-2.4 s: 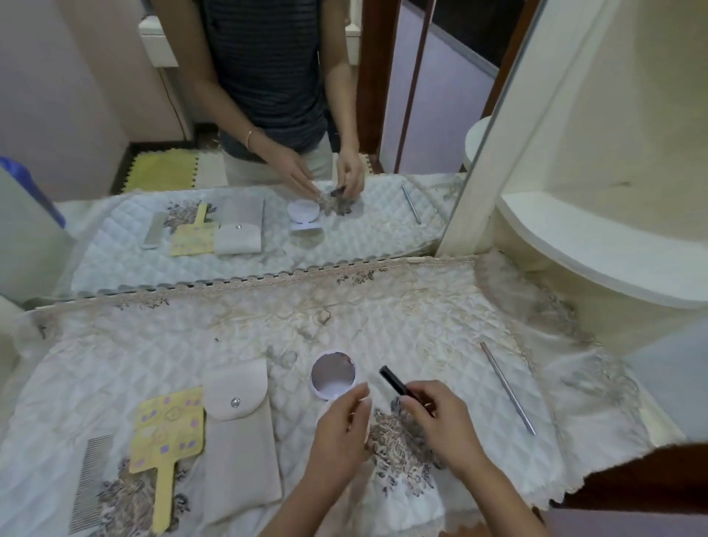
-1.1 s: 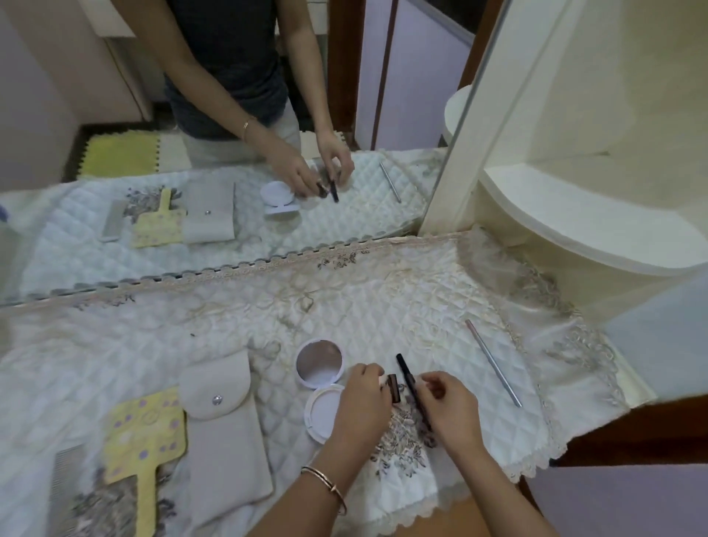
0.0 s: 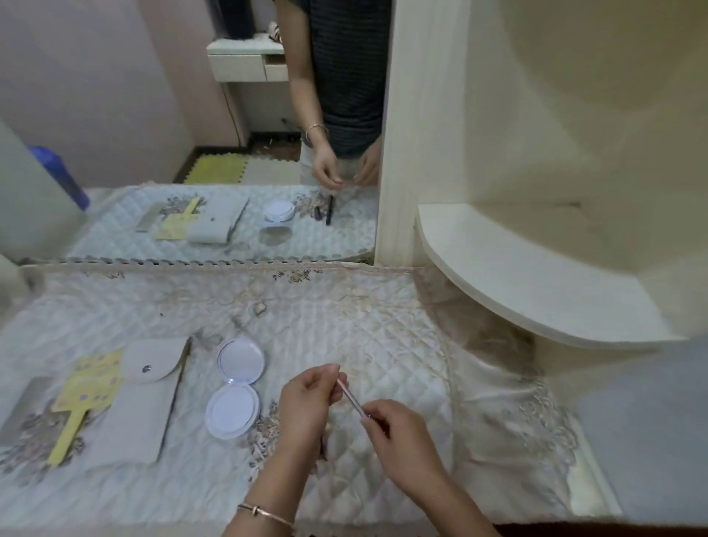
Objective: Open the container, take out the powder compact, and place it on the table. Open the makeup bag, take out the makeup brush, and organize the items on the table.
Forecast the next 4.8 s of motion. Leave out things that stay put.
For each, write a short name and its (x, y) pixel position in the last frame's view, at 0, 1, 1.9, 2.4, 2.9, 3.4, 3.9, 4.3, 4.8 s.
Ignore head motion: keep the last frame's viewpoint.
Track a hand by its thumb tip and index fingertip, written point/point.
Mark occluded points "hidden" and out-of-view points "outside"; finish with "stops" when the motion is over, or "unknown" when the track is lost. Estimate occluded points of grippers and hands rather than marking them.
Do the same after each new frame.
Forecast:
white makeup brush pouch: (138, 401) (138, 401) (150, 400) (96, 385) (39, 386) (57, 405) (43, 425) (34, 429) (55, 431)
bunch of makeup brushes in clear sleeve: hidden hidden hidden (112, 351) (24, 351) (19, 380) (26, 393) (69, 371) (90, 363)
thin silver lip brush: (358, 406) (356, 422) (351, 405) stops
short silver brush cap: (342, 386) hidden (339, 419) stops
left hand: (335, 365)/(344, 372) (344, 389)/(343, 395) (144, 402)/(136, 367) (101, 389)/(126, 370) (34, 353)/(66, 365) (68, 409)/(71, 391) (68, 414)/(52, 404) (49, 418)/(47, 412) (66, 422)/(71, 412)
right hand: (361, 413)/(353, 416) (359, 405)/(364, 389) (173, 411)/(165, 370) (134, 290)/(139, 310) (55, 322)/(62, 316) (23, 394)/(62, 380) (28, 366)/(82, 379) (120, 300)/(131, 325) (103, 348)/(100, 346)

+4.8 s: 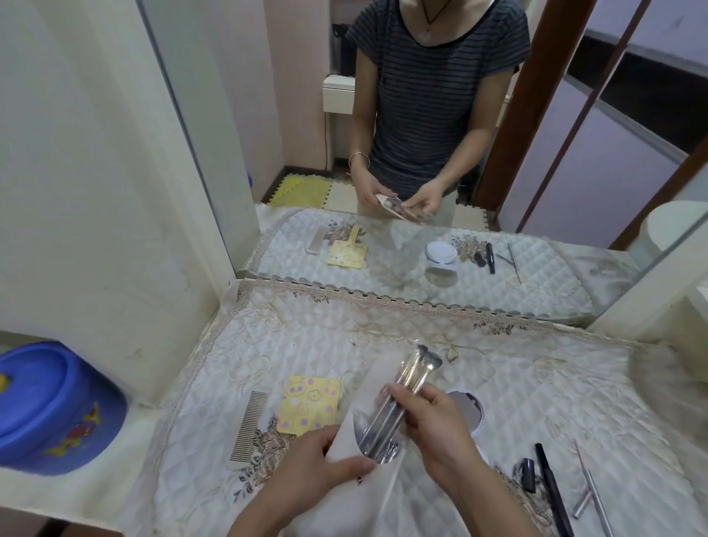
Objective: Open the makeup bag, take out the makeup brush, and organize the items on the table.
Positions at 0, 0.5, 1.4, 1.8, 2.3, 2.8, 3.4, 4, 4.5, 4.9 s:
white makeup brush pouch: (356, 471) (330, 452) (364, 446) (367, 439) (361, 434) (361, 434) (361, 434) (354, 432) (333, 425) (340, 424)
bunch of makeup brushes in clear sleeve: (397, 406) (398, 461) (403, 453) (407, 451) (396, 448) stops
yellow hand mirror: (309, 411) (309, 411) (309, 411) (309, 411) (306, 418) (305, 417) (289, 428) (284, 426) (278, 425) (278, 426)
left hand: (375, 465)/(370, 453) (338, 432)/(331, 424) (357, 433)/(348, 399) (386, 495)/(361, 418) (301, 470)/(293, 444) (239, 429)/(249, 417) (240, 422)/(249, 410) (291, 477)/(298, 415) (286, 462)/(293, 410) (341, 492)/(346, 424)
right hand: (387, 388)/(384, 386) (387, 445)/(396, 449) (407, 459)/(404, 424) (404, 457)/(392, 454) (365, 454)/(369, 426) (279, 459)/(307, 419) (257, 471)/(291, 433) (315, 467)/(348, 439) (309, 458)/(329, 420) (386, 461)/(393, 441)

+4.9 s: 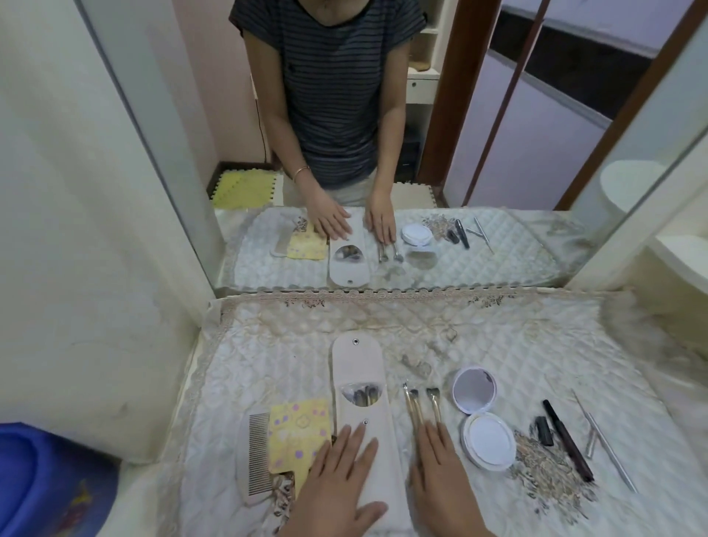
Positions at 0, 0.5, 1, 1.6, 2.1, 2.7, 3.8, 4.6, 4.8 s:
white makeup brush pouch: (367, 430) (366, 425) (366, 425) (366, 425) (366, 425) (366, 425) (366, 426) (371, 456) (369, 454)
bunch of makeup brushes in clear sleeve: (428, 443) (416, 446) (414, 444) (420, 445) (417, 442) (421, 446) (422, 432) stops
left hand: (383, 496)/(372, 427) (383, 505)/(371, 444) (413, 490)/(406, 466) (412, 500)/(405, 470) (420, 487)/(414, 461) (422, 489)/(415, 461) (372, 478)/(350, 457) (381, 510)/(357, 414) (379, 497)/(362, 442)
right hand: (419, 454)/(419, 431) (418, 442)/(407, 433) (419, 466)/(412, 432) (420, 458)/(426, 459) (421, 462)/(410, 435) (430, 474)/(417, 437) (369, 344)/(374, 322) (387, 444)/(369, 431) (384, 450)/(370, 443)

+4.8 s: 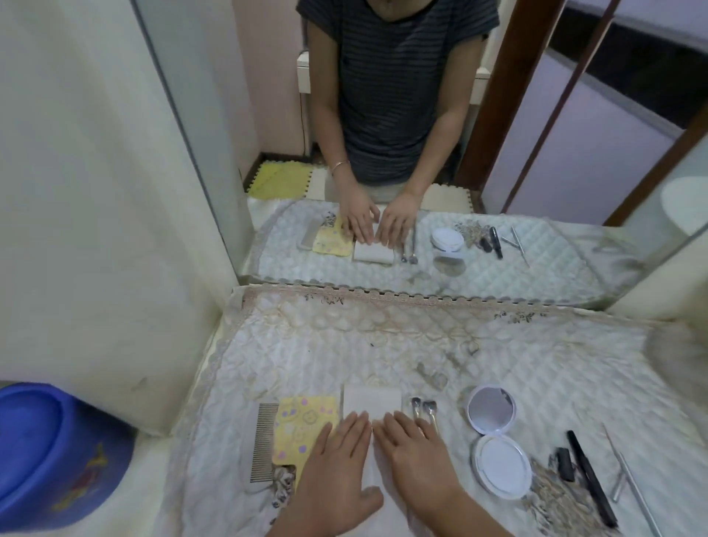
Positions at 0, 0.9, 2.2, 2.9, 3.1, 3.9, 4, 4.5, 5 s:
round white powder compact: (496, 438) (489, 436) (465, 428) stops
black eyebrow pencil: (592, 478) (592, 478) (592, 478) (591, 468) (579, 464) (521, 456) stops
short black pencil cap: (564, 464) (564, 464) (547, 463) (509, 461) hidden hidden hidden (521, 467) (510, 457)
thin silver lip brush: (632, 481) (632, 481) (632, 481) (632, 481) (632, 481) (632, 481) (632, 481) (632, 481) (573, 460)
short silver brush cap: (618, 485) (618, 485) (618, 485) (618, 485) (618, 485) (628, 484) (625, 481) (565, 452) (565, 452)
left hand: (379, 506)/(367, 445) (429, 476)/(415, 431) (483, 488)/(470, 440) (511, 486)/(501, 437) (512, 482)/(507, 459) (536, 491)/(526, 472) (532, 483)/(523, 469) (534, 477)/(520, 455) (521, 476)/(509, 461)
right hand: (389, 458)/(375, 449) (478, 498)/(496, 437) (557, 470)/(537, 448) (579, 470)/(579, 446) (575, 469)/(563, 445) (608, 474)/(605, 463) (606, 474)/(598, 463) (566, 453)/(558, 442) (566, 451)/(559, 449)

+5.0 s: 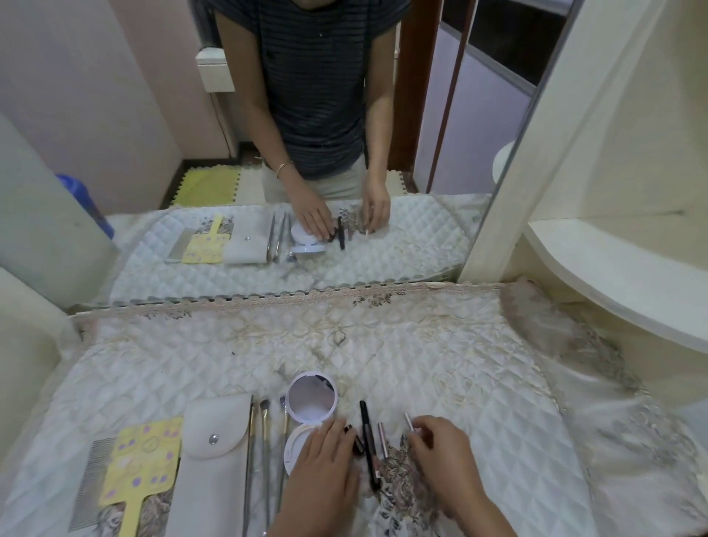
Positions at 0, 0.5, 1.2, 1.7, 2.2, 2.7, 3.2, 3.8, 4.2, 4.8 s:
black eyebrow pencil: (370, 445) (370, 445) (361, 441) (360, 446) (356, 444) (332, 440) stops
thin silver lip brush: (416, 436) (395, 446) (380, 429) (382, 444) stops
short silver brush cap: (383, 441) (383, 441) (383, 441) (372, 432) hidden hidden hidden (357, 440) stops
left hand: (361, 464)/(360, 449) (364, 464)/(367, 448) (351, 474)/(357, 442) (350, 471)/(350, 434) (323, 484)/(302, 433) (270, 487)/(268, 459) (276, 480)/(268, 461) (271, 483)/(270, 461) (226, 487)/(216, 440) (227, 489)/(213, 443)
right hand: (411, 429)/(406, 428) (389, 430)/(389, 421) (353, 449)/(354, 424) (378, 434)/(378, 414) (356, 447)/(361, 440) (294, 491)/(314, 427) (303, 496)/(316, 436) (289, 470)/(299, 432) (244, 495)/(246, 483) (266, 473)/(270, 480)

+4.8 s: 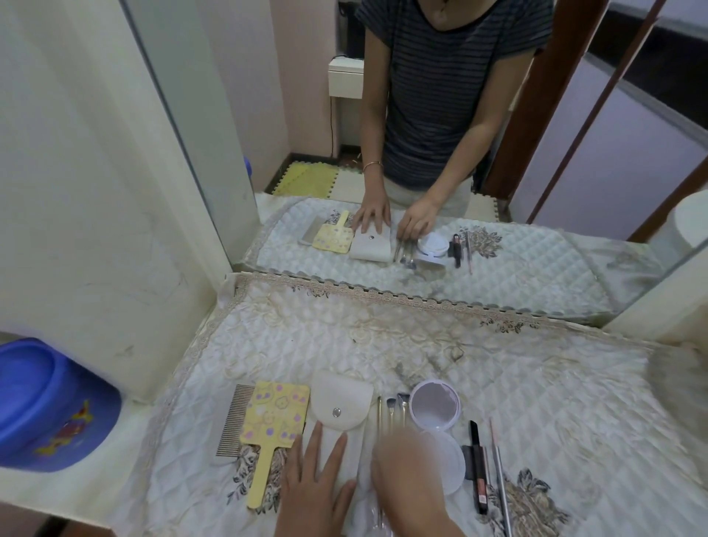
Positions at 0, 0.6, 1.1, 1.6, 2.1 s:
white makeup brush pouch: (331, 445) (350, 450) stops
yellow hand mirror: (273, 426) (273, 426) (279, 427) (290, 433) (289, 435)
left hand: (355, 466)/(345, 419) (370, 470)/(359, 435) (303, 438)/(295, 401) (277, 432)/(258, 422) (272, 447)/(243, 401)
right hand: (384, 463)/(384, 470) (418, 481)/(430, 440) (412, 457)/(416, 441) (406, 502)/(430, 449) (405, 482)/(431, 427)

